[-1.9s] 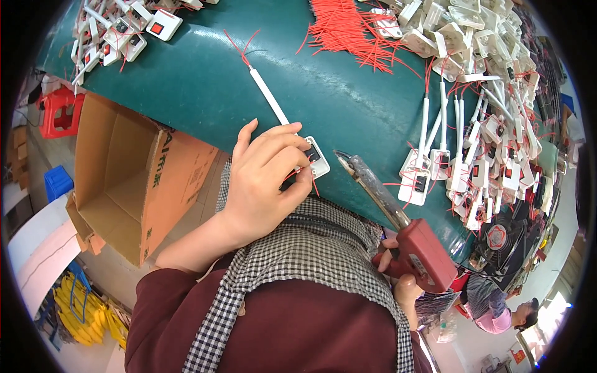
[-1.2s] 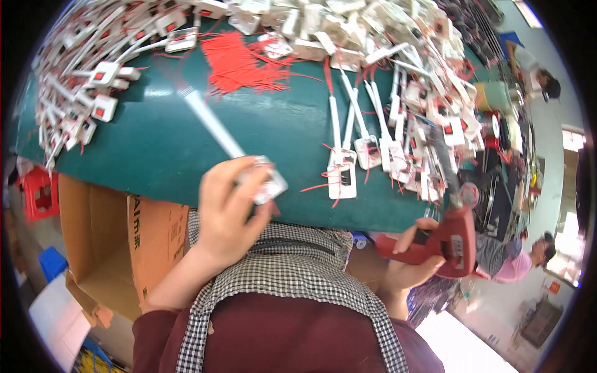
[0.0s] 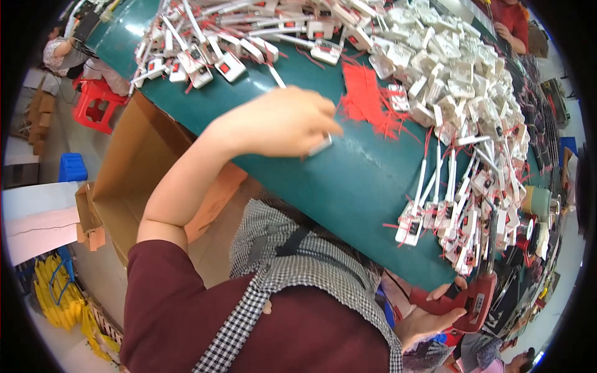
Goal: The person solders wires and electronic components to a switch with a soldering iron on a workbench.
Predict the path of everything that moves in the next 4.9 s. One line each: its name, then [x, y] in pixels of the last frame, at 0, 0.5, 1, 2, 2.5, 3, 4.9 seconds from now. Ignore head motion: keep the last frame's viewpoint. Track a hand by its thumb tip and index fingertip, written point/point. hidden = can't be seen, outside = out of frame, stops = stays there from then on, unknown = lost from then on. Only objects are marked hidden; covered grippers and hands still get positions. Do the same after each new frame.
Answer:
red soldering gun: [478, 294] [479, 294] [477, 295] [472, 292] [418, 278] [413, 279] [409, 278]
white switch with tube and red leads: [317, 143] [333, 207] [334, 202] [334, 205] stops
left hand: [315, 134]/[330, 131] [320, 212]/[333, 209] [315, 218]/[326, 213] [326, 216]/[325, 210] [325, 207]/[322, 200] [322, 208]/[324, 205] [322, 210]/[323, 207]
right hand: [467, 314]/[466, 280] [469, 314]/[467, 280] [467, 315]/[468, 281] [455, 320]/[454, 280] [408, 311]/[400, 269] [403, 312]/[400, 265] [396, 311]/[393, 266]

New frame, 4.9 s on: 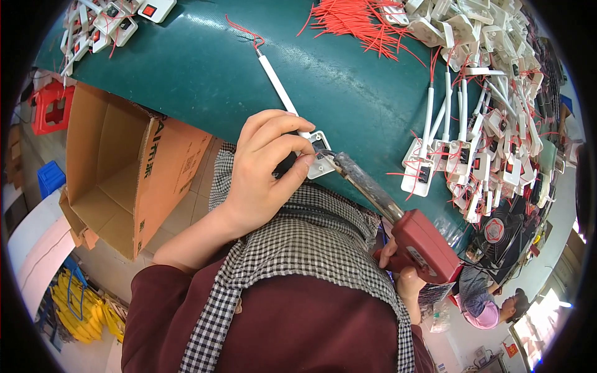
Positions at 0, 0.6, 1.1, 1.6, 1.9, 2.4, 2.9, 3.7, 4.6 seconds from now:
red soldering gun: [417, 236] [428, 237] [444, 235] [452, 239] [450, 241] [434, 246] [415, 244] stops
short red wire: hidden hidden hidden hidden hidden [308, 153] hidden hidden [305, 165]
left hand: [304, 158]/[305, 155] [304, 160]/[305, 155] [309, 44]/[308, 32] outside outside [303, 151]/[303, 146] [306, 158]/[309, 154] stops
right hand: [405, 281]/[397, 217] [415, 283]/[408, 219] [434, 277]/[421, 218] [440, 278]/[432, 220] [438, 280]/[432, 220] [422, 285]/[414, 223] [398, 284]/[401, 220] stops

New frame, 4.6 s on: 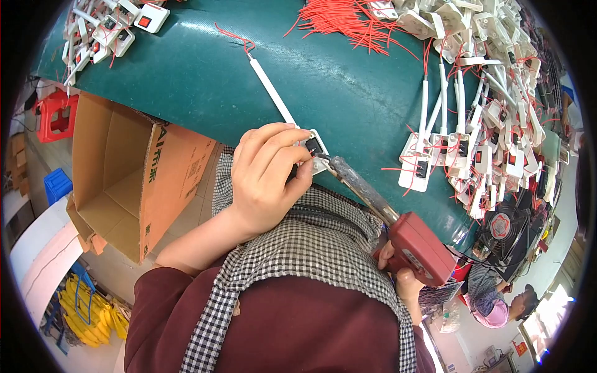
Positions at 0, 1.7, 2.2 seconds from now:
right hand: [397, 279]/[399, 217] [409, 278]/[405, 216] [410, 277]/[403, 217]

